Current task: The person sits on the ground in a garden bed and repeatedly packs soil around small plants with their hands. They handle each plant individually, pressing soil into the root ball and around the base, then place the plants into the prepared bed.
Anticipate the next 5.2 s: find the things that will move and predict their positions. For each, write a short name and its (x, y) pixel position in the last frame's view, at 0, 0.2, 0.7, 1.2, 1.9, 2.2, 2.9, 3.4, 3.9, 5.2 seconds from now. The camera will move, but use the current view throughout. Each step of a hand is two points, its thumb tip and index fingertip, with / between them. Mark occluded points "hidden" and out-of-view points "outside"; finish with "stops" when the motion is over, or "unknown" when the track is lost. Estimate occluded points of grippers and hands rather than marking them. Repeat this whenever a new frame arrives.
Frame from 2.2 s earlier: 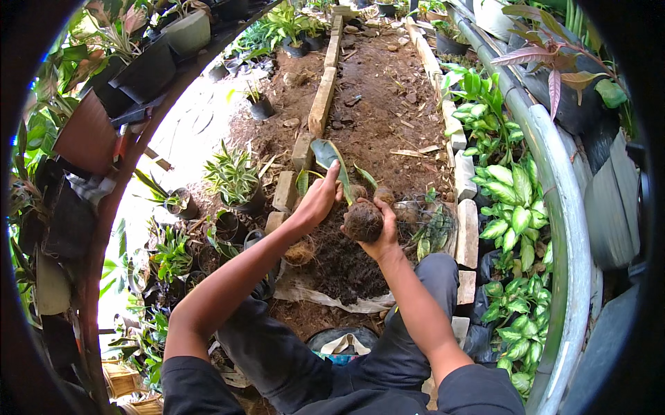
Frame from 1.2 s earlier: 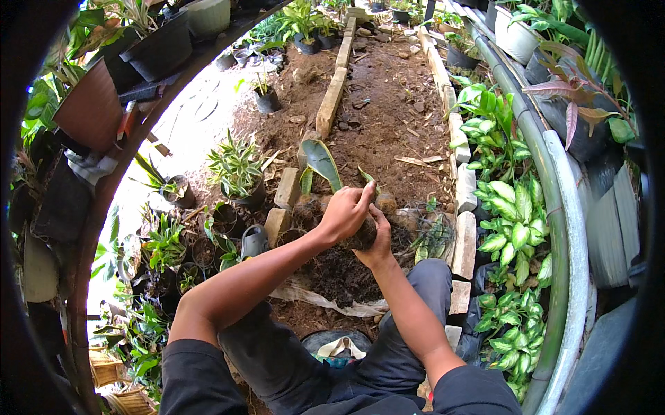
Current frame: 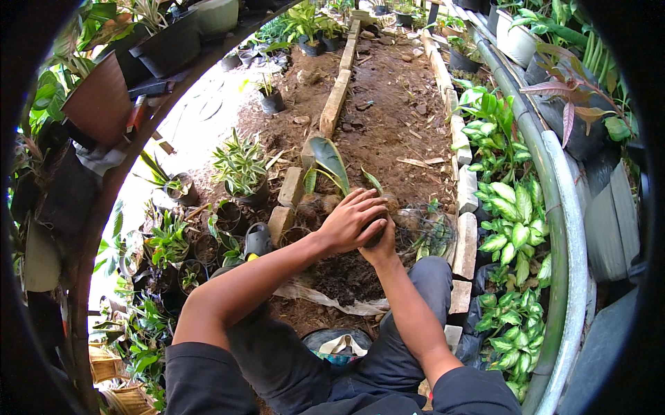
snake plant with dark soil root ball: (369, 227) (374, 222) (365, 223) (370, 224) (368, 220) (372, 223) (372, 224) (380, 220) (372, 220) (359, 228)
left hand: (384, 227)/(388, 208) (389, 219)/(391, 196) (367, 181)/(376, 201) (385, 202)/(387, 210) (368, 193)/(374, 203) (367, 185)/(370, 208) (382, 241)/(390, 207) (394, 226)/(396, 202) (379, 200)/(358, 196) (357, 209)/(361, 214)
right hand: (383, 208)/(370, 199) (388, 203)/(374, 194) (385, 203)/(369, 202) (397, 203)/(382, 192) (403, 201)/(380, 198) (386, 202)/(374, 202) (386, 206)/(369, 195) (394, 203)/(378, 194) (385, 206)/(375, 202) (371, 211)/(359, 211)

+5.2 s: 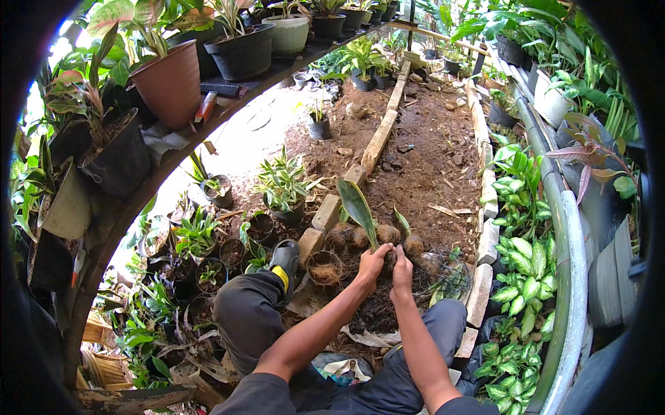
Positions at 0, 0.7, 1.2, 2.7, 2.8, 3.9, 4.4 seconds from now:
snake plant with dark soil root ball: (388, 260) (406, 256) (401, 265) (408, 265) (408, 262) (408, 269) (413, 269)
left hand: (389, 243)/(391, 249) (414, 253)/(391, 223) (412, 268)/(414, 253) (416, 263)/(416, 242) (416, 260)/(414, 237) (421, 270)/(421, 258) (425, 270)/(428, 261)
right hand: (401, 247)/(390, 245) (420, 243)/(406, 239) (415, 249)/(402, 244) (420, 250)/(407, 245) stops

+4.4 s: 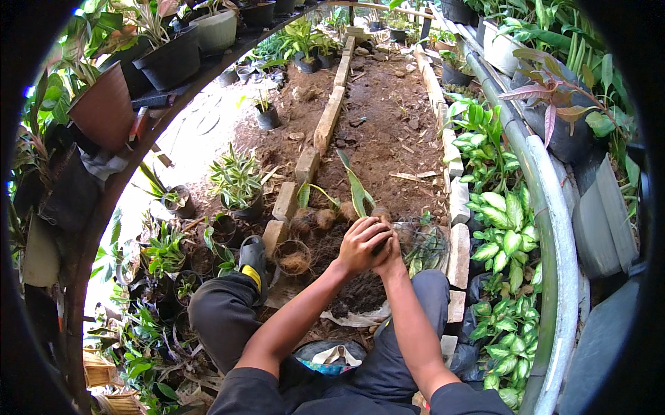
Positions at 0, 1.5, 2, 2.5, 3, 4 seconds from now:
snake plant with dark soil root ball: (377, 243) (372, 245) (367, 247) (362, 248) (361, 247) (364, 252)
left hand: (389, 242)/(390, 232) (380, 239)/(381, 232) (376, 241)/(375, 233) (371, 240)/(371, 234) (368, 239)/(369, 233) (373, 250)/(374, 239)
right hand: (384, 222)/(371, 219) (381, 222)/(373, 223) (375, 222)/(370, 225) (372, 223)/(363, 227) (371, 222)/(361, 225) (369, 227)/(362, 228)

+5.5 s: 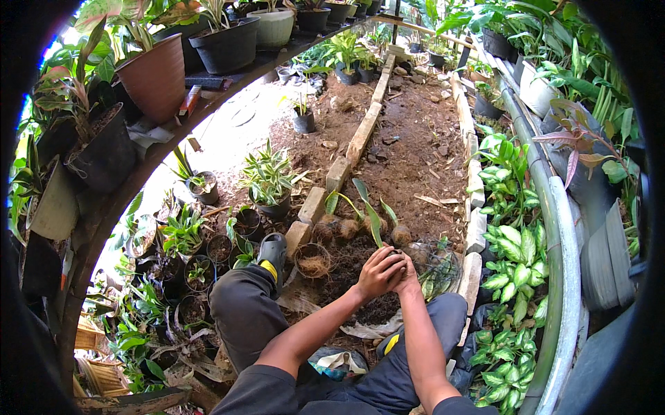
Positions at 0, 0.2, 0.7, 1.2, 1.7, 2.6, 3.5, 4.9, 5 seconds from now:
snake plant with dark soil root ball: (391, 269) (395, 265) (401, 252) (398, 250) (397, 249) (393, 254) (399, 259) (390, 261) (389, 261)
left hand: (402, 270)/(405, 261) (409, 271)/(410, 256) (403, 234)/(396, 232) (404, 239)/(397, 238) (408, 237)/(397, 235) (389, 222)/(402, 239) (412, 265)/(416, 248) (400, 265)/(405, 251) (400, 264)/(405, 250)
right hand: (395, 249)/(386, 243) (403, 247)/(390, 240) (415, 237)/(412, 227) (416, 237)/(408, 230) (415, 240)/(409, 228) (408, 233)/(391, 234) (410, 246)/(398, 239) (395, 240)/(384, 237) (396, 241)/(386, 240)

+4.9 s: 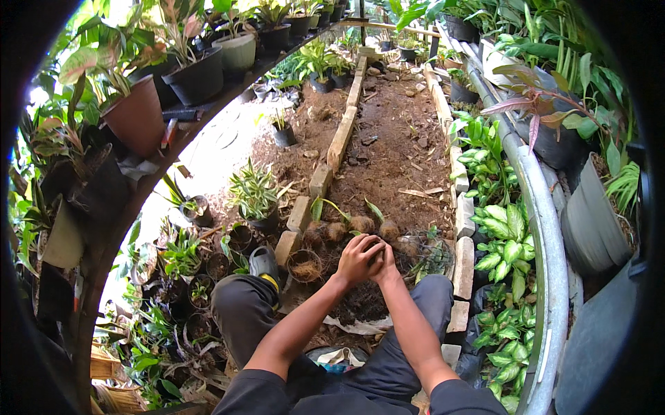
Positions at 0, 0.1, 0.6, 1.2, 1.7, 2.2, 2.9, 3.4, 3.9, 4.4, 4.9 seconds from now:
snake plant with dark soil root ball: (371, 255) (370, 255) (359, 260) (359, 261) (362, 260) (365, 260) (378, 267) (374, 263) (369, 254) (357, 249) (355, 243)
left hand: (380, 257)/(383, 243) (380, 256)/(383, 243) (369, 257)/(370, 245) (368, 256)/(371, 245) (365, 254)/(368, 244) (367, 250)/(369, 237) (378, 261)/(379, 249) (370, 256)/(374, 242) (357, 231)/(365, 235) (351, 233)/(363, 234) (343, 227)/(357, 226)
right hand: (374, 235)/(363, 234) (376, 236)/(366, 236) (365, 242)/(358, 241) (371, 241)/(362, 243) (373, 241)/(364, 243) (378, 240)/(368, 240) (393, 250)/(387, 255) (388, 243)/(378, 244) (378, 239)/(367, 239) (361, 226)/(361, 218) (369, 229)/(361, 226)

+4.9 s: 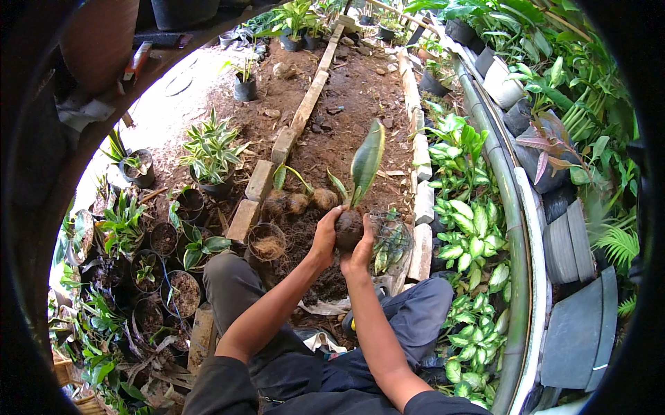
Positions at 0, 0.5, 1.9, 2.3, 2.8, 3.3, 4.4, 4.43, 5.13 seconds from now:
snake plant with dark soil root ball: (349, 228) (350, 237) (351, 257) (358, 250) (356, 255) (359, 252) (352, 244) stops
left hand: (336, 209)/(350, 208) (357, 210)/(359, 209) (336, 218)/(359, 242) (345, 220)/(340, 232) (372, 248)/(368, 242) (376, 251)/(373, 238) (345, 211)/(353, 221) (346, 214)/(356, 227) (353, 226)/(354, 227)
right hand: (370, 216)/(356, 209) (369, 224)/(362, 213) (364, 227)/(340, 235) (371, 228)/(352, 231) (362, 232)/(355, 233) (362, 232)/(354, 233) (369, 220)/(351, 225) (367, 220)/(349, 226) (365, 220)/(347, 220)

